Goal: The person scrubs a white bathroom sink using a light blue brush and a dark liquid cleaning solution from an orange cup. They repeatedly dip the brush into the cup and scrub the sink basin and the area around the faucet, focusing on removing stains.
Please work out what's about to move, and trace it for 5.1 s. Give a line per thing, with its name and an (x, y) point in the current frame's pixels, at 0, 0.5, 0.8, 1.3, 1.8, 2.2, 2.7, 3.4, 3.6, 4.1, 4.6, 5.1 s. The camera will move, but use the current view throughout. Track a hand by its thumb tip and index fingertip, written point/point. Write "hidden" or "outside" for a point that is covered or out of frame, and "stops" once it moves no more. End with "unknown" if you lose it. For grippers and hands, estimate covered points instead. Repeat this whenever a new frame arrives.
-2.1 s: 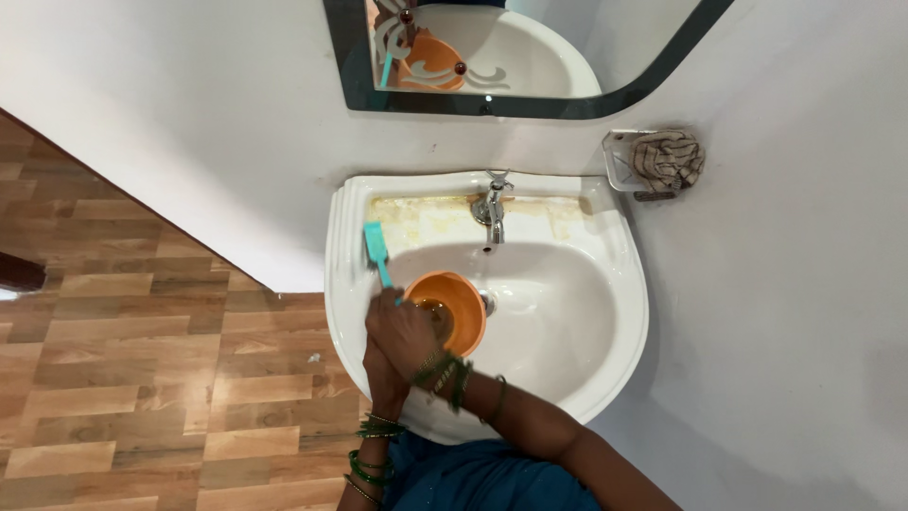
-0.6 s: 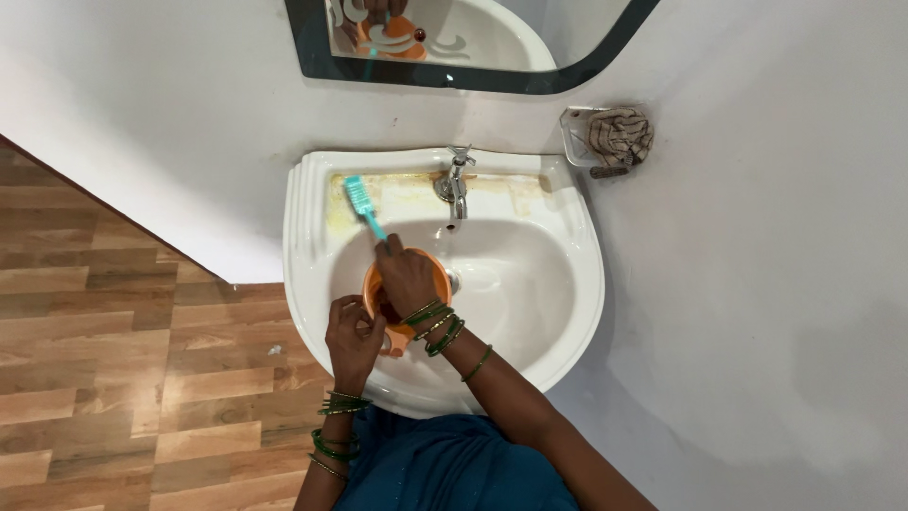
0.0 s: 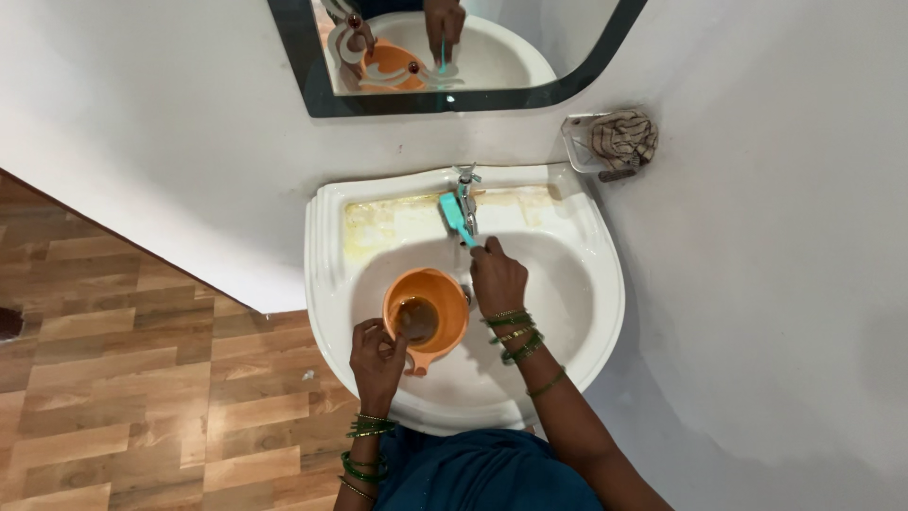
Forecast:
light blue scrub brush: (463, 231) (450, 221) (461, 238) (400, 240) (467, 230) (384, 235) (456, 217) (374, 244) (375, 268) (372, 228) (367, 249) (370, 252)
right hand: (478, 264)/(474, 256) (463, 262)/(461, 262) (476, 278)/(475, 276) (423, 273)/(420, 268) (480, 260)/(478, 257) (407, 260)/(405, 258) (471, 241)/(470, 246) (398, 269)/(400, 271) (403, 303)/(406, 298) (396, 253)/(398, 253) (391, 291)/(391, 277) (394, 294)/(393, 284)

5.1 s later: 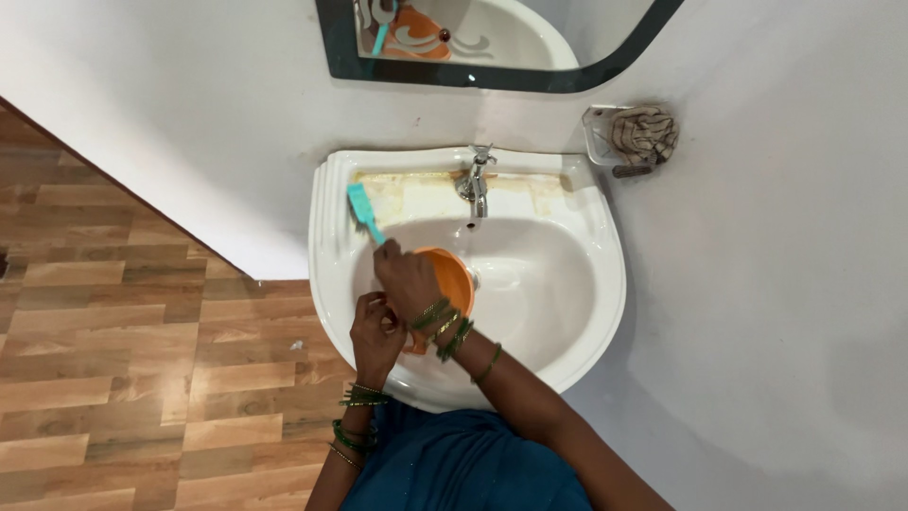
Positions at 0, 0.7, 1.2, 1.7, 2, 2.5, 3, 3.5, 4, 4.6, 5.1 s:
light blue scrub brush: (370, 224) (370, 201) (375, 200) (451, 184) (453, 179) (389, 204) (452, 194) (366, 200) (421, 223) (378, 232) (447, 212)
right hand: (391, 269)/(391, 259) (388, 239)/(387, 236) (394, 235)/(395, 233) (467, 196)/(464, 195) (453, 207)/(451, 210) (395, 245)/(397, 239) (463, 222)/(462, 225) (382, 230)/(385, 232) (441, 262)/(438, 257) (395, 283)/(393, 270) (460, 247)/(459, 247)

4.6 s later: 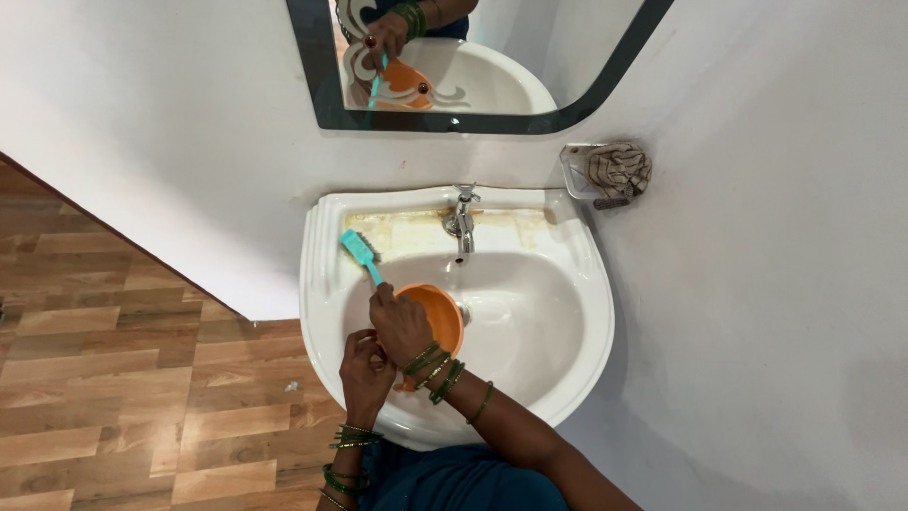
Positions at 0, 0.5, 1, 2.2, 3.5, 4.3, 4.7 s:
light blue scrub brush: (370, 267) (436, 245) (392, 262) (397, 241) (440, 239) (456, 258) (451, 237)
right hand: (387, 315)/(385, 303) (450, 278)/(449, 278) (417, 294)/(413, 288) (414, 272)/(408, 265) (455, 274)/(452, 268) (473, 294)/(468, 286) (457, 282)/(455, 272)

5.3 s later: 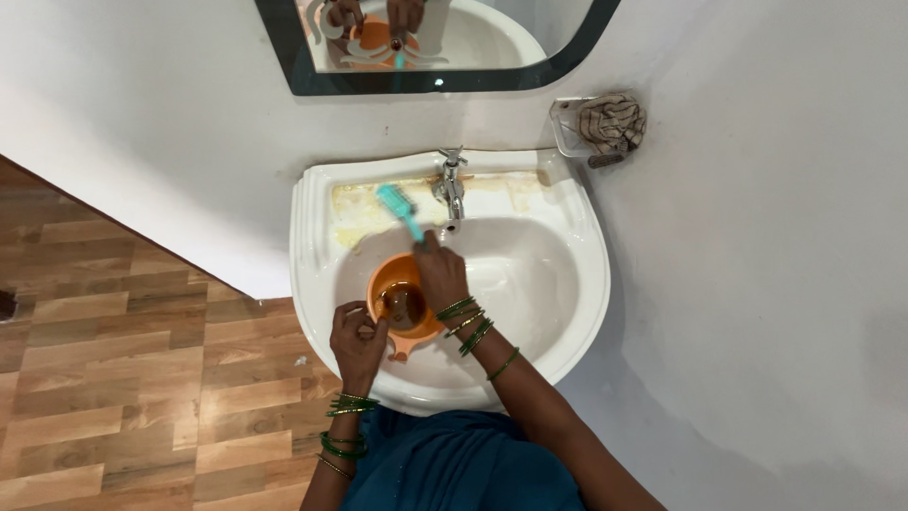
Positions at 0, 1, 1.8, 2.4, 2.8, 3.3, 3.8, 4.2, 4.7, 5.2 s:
light blue scrub brush: (409, 221) (372, 248) (395, 257) (410, 284) (431, 254) (461, 246) (486, 246) (508, 231) (506, 208) (491, 195)
orange plastic cup: (410, 298) (378, 335) (335, 294) (343, 287) (366, 292) (405, 290) (415, 294) (439, 299) (452, 305) (453, 305)
left hand: (384, 318)/(377, 324) (336, 352)/(336, 359) (301, 334)/(310, 351) (313, 332)/(324, 341) (334, 332)/(342, 345) (374, 325)/(378, 329) (384, 326)/(387, 330) (407, 324)/(405, 331) (421, 323)/(415, 332) (422, 324)/(416, 331)
right hand: (425, 260)/(421, 253) (407, 269)/(398, 263) (417, 300)/(416, 287) (421, 304)/(418, 289) (451, 297)/(450, 285) (477, 290)/(475, 279) (513, 289)/(514, 266) (546, 260)/(539, 244) (535, 237)/(531, 221) (519, 205)/(514, 205)

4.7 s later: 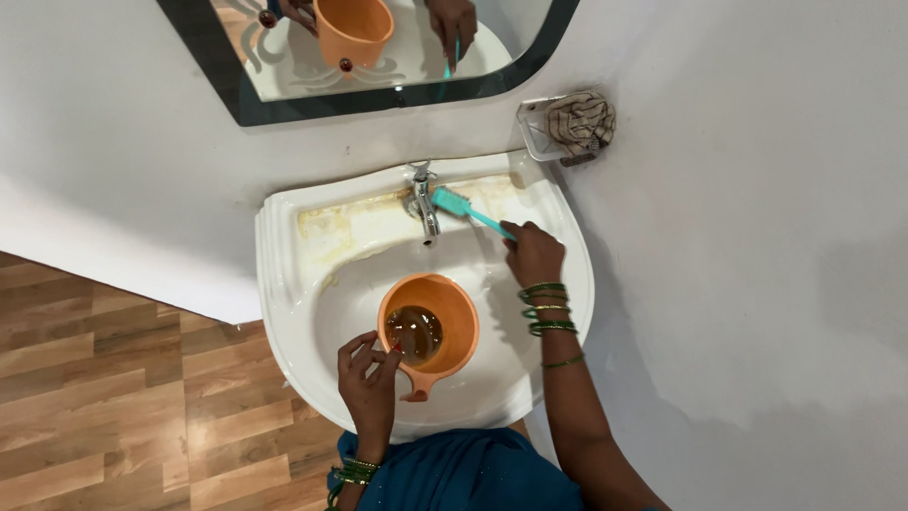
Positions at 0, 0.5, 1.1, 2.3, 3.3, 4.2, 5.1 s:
light blue scrub brush: (475, 214) (458, 201) (472, 199) (528, 191) (515, 193) (524, 206) (475, 306)
left hand: (399, 350)/(394, 359) (400, 350)/(395, 357) (400, 347)/(395, 356) (401, 347)/(382, 337) (404, 346)/(398, 358) stops
right hand: (507, 241)/(502, 225) (488, 209)/(483, 208) (503, 203)/(502, 206) (540, 203)/(538, 209) (528, 206)/(525, 210) (529, 229)/(530, 233) (510, 336)/(509, 316)

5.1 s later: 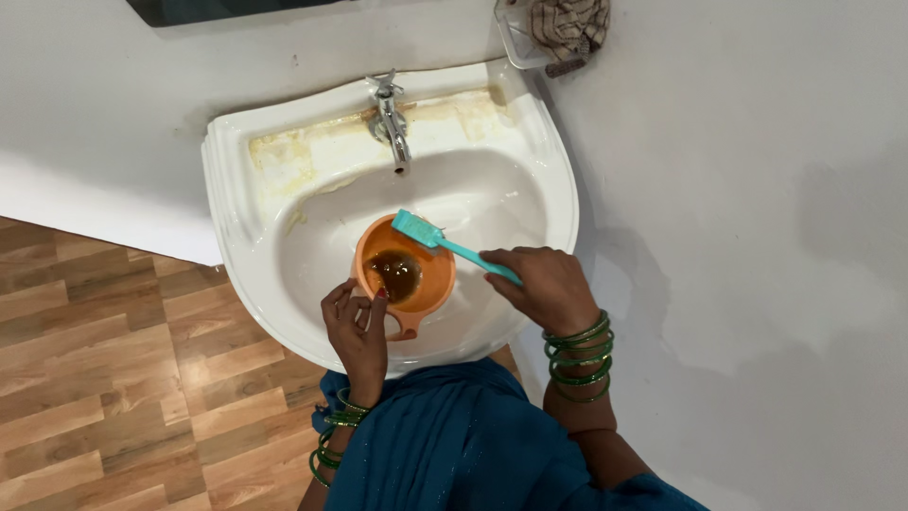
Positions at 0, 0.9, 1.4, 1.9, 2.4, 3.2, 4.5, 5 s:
light blue scrub brush: (450, 247) (468, 254) (487, 256) (472, 247) (458, 247) (445, 241) (447, 140) (456, 120)
orange plastic cup: (404, 265) (451, 255) (479, 254) (466, 242) (454, 238) (436, 232) (422, 242) (423, 245)
left hand: (384, 296)/(381, 307) (424, 279)/(418, 285) (452, 272)/(446, 280) (439, 263)/(433, 272) (426, 262)/(422, 271) (408, 255)/(404, 263) (400, 262)/(394, 270) (400, 265)/(393, 272)
right hand: (487, 277)/(487, 256) (503, 278)/(493, 263) (531, 281)/(522, 271) (515, 278)/(510, 269) (505, 279)/(491, 257) (488, 273)/(480, 256) (470, 173)/(467, 160) (459, 148)/(460, 151)

